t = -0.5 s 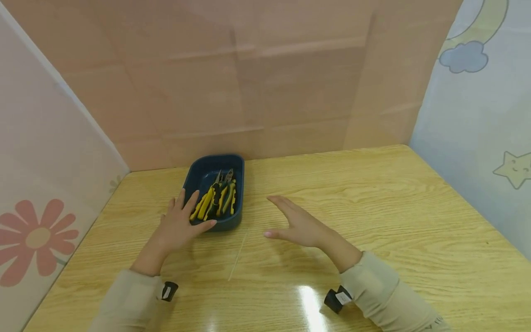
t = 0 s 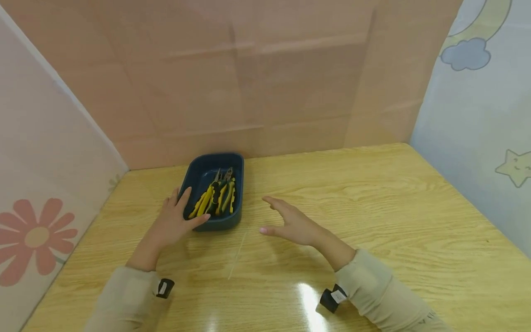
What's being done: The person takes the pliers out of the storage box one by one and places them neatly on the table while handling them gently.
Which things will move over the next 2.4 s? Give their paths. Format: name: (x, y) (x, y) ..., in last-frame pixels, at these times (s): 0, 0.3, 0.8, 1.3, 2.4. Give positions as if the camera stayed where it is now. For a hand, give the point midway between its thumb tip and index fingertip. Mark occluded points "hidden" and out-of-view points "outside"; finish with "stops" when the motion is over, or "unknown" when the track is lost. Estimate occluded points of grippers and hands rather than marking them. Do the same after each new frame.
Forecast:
left hand: (199, 202) (195, 199) (190, 196) stops
right hand: (264, 214) (263, 212) (257, 210) (252, 208) (238, 202)

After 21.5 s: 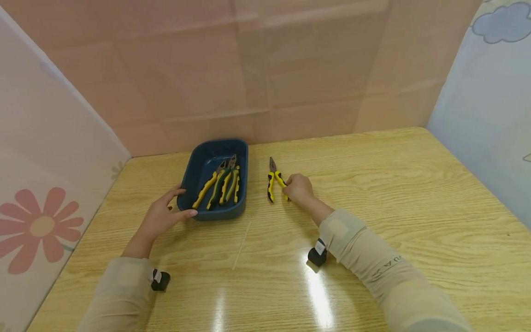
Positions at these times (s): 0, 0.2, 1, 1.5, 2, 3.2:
right hand: (290, 190) (289, 191) (284, 188) (270, 186) (260, 184) (242, 185)

